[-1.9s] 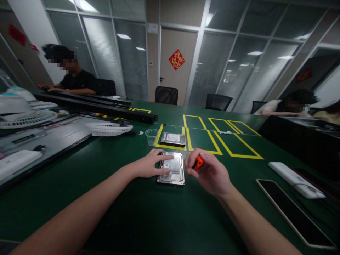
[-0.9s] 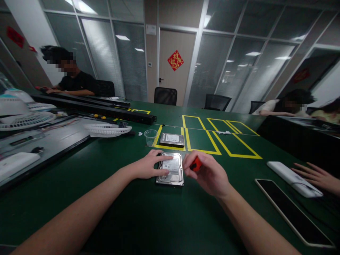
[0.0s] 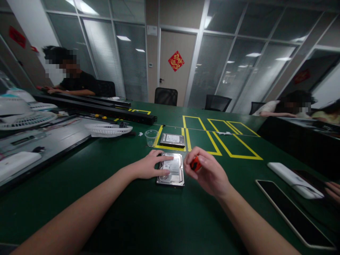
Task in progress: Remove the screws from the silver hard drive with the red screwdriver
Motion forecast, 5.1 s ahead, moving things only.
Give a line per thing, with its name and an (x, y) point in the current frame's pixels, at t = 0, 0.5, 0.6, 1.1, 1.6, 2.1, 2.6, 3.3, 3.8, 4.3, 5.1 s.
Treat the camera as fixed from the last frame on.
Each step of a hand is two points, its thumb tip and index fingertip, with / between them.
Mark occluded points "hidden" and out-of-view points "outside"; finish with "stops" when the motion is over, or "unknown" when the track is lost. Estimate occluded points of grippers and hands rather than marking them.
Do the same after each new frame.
right hand: (198, 156)/(192, 163) (195, 161)/(193, 165) (196, 160)/(193, 164) (198, 154)/(192, 166) (195, 158)/(192, 162) (197, 156)/(191, 164) (195, 159)/(190, 166) (194, 158)/(187, 167) (195, 157)/(191, 163) stops

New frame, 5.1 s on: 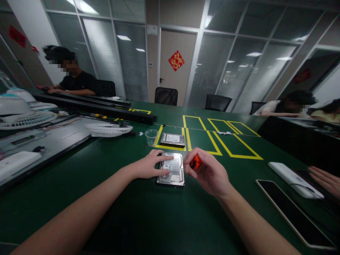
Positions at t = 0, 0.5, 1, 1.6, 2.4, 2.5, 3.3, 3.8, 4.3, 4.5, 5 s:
right hand: (198, 152)/(190, 163) (195, 158)/(193, 162) (199, 151)/(189, 161) (194, 157)/(191, 161) (194, 157)/(190, 164) (192, 157)/(189, 164) (192, 159)/(184, 164) (196, 154)/(188, 164) (194, 159)/(191, 162) (201, 151)/(190, 162) (195, 156)/(191, 164)

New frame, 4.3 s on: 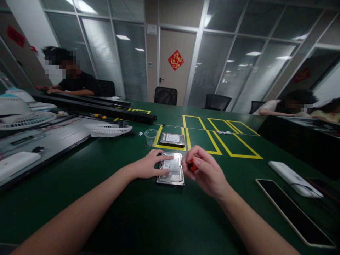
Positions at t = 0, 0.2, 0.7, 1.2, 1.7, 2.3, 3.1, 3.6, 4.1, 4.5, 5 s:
right hand: (194, 159)/(191, 162) (201, 151)/(190, 162) (194, 156)/(191, 164) (194, 158)/(192, 164) (193, 159)/(190, 165) (189, 163)/(182, 172) (200, 153)/(194, 168) (196, 156)/(190, 169) (192, 159)/(185, 172) stops

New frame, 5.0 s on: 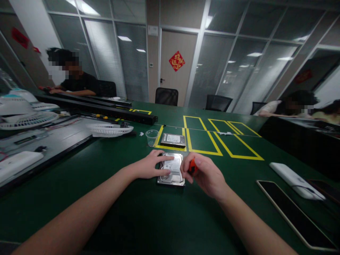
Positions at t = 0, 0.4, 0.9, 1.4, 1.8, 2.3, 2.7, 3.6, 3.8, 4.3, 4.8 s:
red and black screwdriver: (193, 168) (192, 168) (185, 174) (186, 174) (189, 169) (196, 165) stops
right hand: (194, 158)/(186, 171) (193, 158)/(185, 171) (185, 170)/(179, 183) (185, 169)/(179, 181) (191, 162)/(182, 174) (196, 155)/(192, 164) (196, 157)/(195, 162) (196, 155)/(194, 163) (196, 156)/(194, 163) (199, 152)/(194, 166) (197, 156)/(194, 162)

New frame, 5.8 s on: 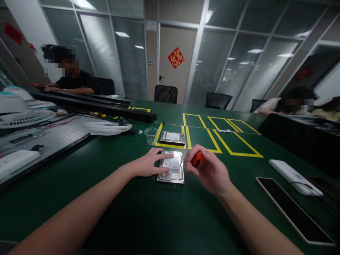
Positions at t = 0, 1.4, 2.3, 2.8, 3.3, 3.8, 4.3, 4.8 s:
right hand: (201, 149)/(192, 160) (197, 152)/(193, 162) (197, 152)/(194, 163) (200, 151)/(195, 162) (198, 152)/(194, 164) (197, 155)/(193, 162) (195, 156)/(195, 164) (200, 150)/(194, 162)

